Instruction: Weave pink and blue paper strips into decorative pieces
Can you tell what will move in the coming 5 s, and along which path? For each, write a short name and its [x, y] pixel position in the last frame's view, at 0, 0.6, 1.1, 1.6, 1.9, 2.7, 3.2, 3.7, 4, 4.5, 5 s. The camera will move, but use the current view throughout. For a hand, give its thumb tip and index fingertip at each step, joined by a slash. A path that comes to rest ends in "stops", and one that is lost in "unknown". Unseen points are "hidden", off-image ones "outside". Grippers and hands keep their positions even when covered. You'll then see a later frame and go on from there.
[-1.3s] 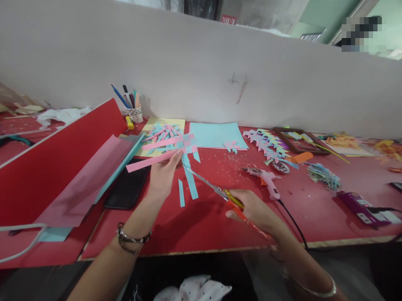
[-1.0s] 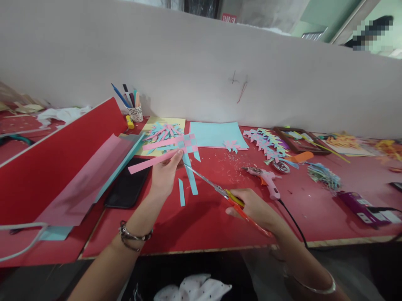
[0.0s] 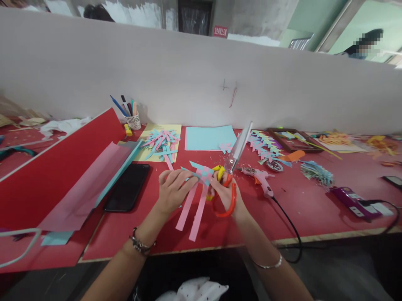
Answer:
scissors with red and yellow handles: [229, 171] [220, 165] [221, 183] [219, 193] [218, 193] [220, 192] [220, 191] [219, 183] [218, 184] [220, 182] [220, 186]
pink and blue woven paper piece: [202, 175] [198, 172] [173, 146] [175, 143] [176, 145] [177, 147] [177, 147] [171, 145] stops
left hand: [193, 179]/[199, 183] [193, 176]/[189, 186] [166, 158]/[166, 163] [169, 154]/[169, 157] [170, 156]/[172, 160] [174, 158]/[173, 161] [175, 158]/[173, 160] [173, 154]/[168, 159] [175, 154]/[164, 165] [172, 154]/[163, 165] [173, 155]/[166, 161]
right hand: [209, 175]/[216, 187] [202, 175]/[213, 179] [216, 191]/[225, 195] [208, 199]/[224, 201] [208, 200]/[225, 202] [211, 199]/[228, 201] [210, 197]/[227, 200] [213, 196]/[221, 191] [211, 199]/[221, 190] [212, 199]/[222, 189] [213, 201]/[226, 193]

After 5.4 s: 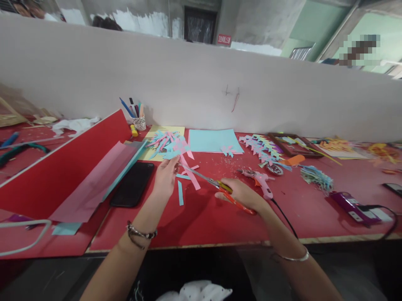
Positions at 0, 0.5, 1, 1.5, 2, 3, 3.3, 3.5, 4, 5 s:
scissors with red and yellow handles: [221, 187] [222, 188] [222, 190] [223, 190] [224, 190] [225, 190] [226, 188] [226, 189] [229, 189] [229, 189]
pink and blue woven paper piece: [180, 148] [177, 151] [177, 150] [178, 152] [180, 153] [173, 150] [175, 151] [184, 156] [217, 168] [209, 189]
blue paper strip offcut: [180, 193] [180, 193] [180, 193] [180, 193] [180, 193] [180, 193] [180, 193] [180, 193] [180, 193] [173, 189]
pink paper strip offcut: [191, 169] [191, 169] [191, 169] [191, 169] [191, 169] [191, 169] [191, 169] [191, 169] [191, 169] [187, 176]
left hand: [180, 156]/[176, 161] [171, 149]/[172, 159] [162, 149]/[174, 151] [167, 156]/[176, 155] [170, 157]/[178, 158] [165, 152]/[172, 158] [165, 153]/[176, 163] [170, 159]/[181, 171] [182, 177]/[185, 177] [175, 190]/[175, 181]
right hand: [213, 195]/[227, 194] [215, 196]/[229, 195] [216, 201]/[227, 198] [217, 200]/[229, 198] [217, 201]/[227, 199] [217, 196]/[231, 199] [223, 193]/[230, 196] [224, 187]/[227, 185] [215, 169]/[218, 175] [188, 178]/[185, 173]

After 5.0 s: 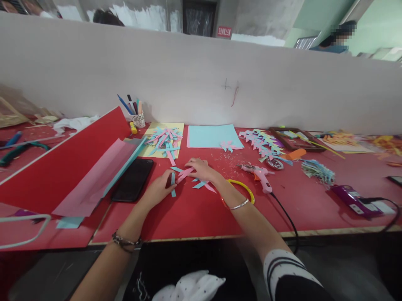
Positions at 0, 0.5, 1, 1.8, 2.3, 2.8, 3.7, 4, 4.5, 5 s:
pink and blue woven paper piece: [203, 183] [203, 183] [203, 183] [203, 183] [203, 183] [204, 180] [207, 175] [204, 174] [204, 173] [202, 178]
blue paper strip offcut: [173, 184] [169, 178] [165, 173] [157, 165] [151, 164] hidden hidden hidden hidden hidden
pink paper strip offcut: [186, 171] [180, 172] [181, 172] [168, 180] [165, 178] [170, 165] hidden hidden hidden hidden
pink paper strip offcut: [182, 176] [181, 172] [181, 172] [169, 182] [165, 180] [170, 167] hidden hidden hidden hidden
left hand: [174, 185]/[175, 177] [173, 179]/[174, 178] [167, 174]/[171, 175] [158, 169]/[160, 164] [152, 166]/[154, 165] [181, 163]/[185, 168] [176, 160]/[167, 151] [166, 160]/[164, 150] [157, 138]/[157, 136] [170, 148]/[168, 136]
right hand: [188, 174]/[184, 168] [189, 173]/[184, 174] [187, 169]/[185, 168] [165, 186]/[169, 168] [174, 179]/[164, 175] [178, 172]/[174, 167] [203, 179]/[199, 180] [203, 181]/[199, 183] [202, 183]/[197, 185] [202, 189]/[194, 177]

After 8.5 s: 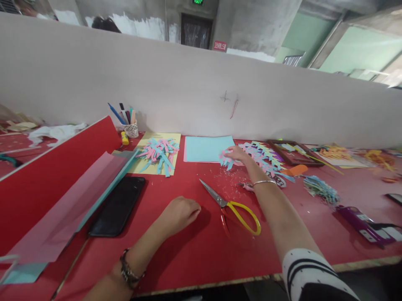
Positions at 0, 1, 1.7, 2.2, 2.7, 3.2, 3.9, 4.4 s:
scissors with red and yellow handles: [229, 205] [229, 205] [229, 205] [229, 205] [229, 205] [227, 205] [197, 171] [196, 168]
long light blue paper sheet: [112, 186] [112, 186] [93, 183] [164, 161] [189, 232] [182, 261] [192, 258] [193, 243]
left hand: [197, 211]/[195, 217] [161, 185]/[164, 183] [62, 180]/[62, 183] [135, 200]/[136, 201] [147, 258]/[153, 265] [116, 272]/[126, 273] [142, 274]/[156, 262] [146, 262]/[162, 252]
right hand: [223, 156]/[224, 154] [213, 158]/[209, 155] [210, 202]/[205, 202] [214, 214]/[206, 204] [205, 244]/[203, 242] [237, 226]/[235, 220] [203, 182]/[204, 179] [198, 188]/[197, 181]

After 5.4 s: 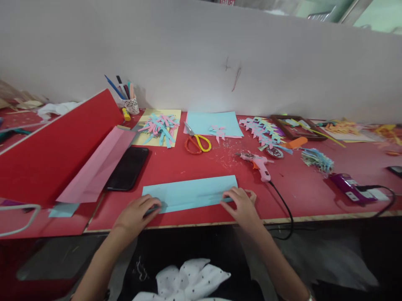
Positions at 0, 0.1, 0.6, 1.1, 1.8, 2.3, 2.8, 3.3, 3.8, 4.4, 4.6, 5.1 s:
long light blue paper sheet: [190, 194] [189, 194] [196, 191] [192, 196] [194, 196] [194, 198] [189, 216] [189, 215] [185, 215] [202, 209] [193, 215] [182, 209]
left hand: [159, 205]/[160, 209] [154, 206]/[156, 209] [162, 206]/[171, 207] [141, 188]/[139, 193] [117, 177]/[103, 173] [182, 201]/[184, 201] [171, 205]/[167, 214] [170, 207]/[168, 216] [175, 201]/[174, 213] [154, 196]/[160, 188] [192, 205]/[192, 200] [166, 200]/[159, 213]
right hand: [222, 199]/[221, 201] [228, 198]/[227, 201] [205, 207]/[199, 200] [195, 204]/[187, 204] [198, 205]/[190, 204] [191, 195]/[189, 200] [218, 196]/[216, 204] [213, 200]/[211, 192] [191, 206]/[195, 208] [224, 195]/[225, 202] [202, 204]/[203, 207] [247, 184]/[249, 193]

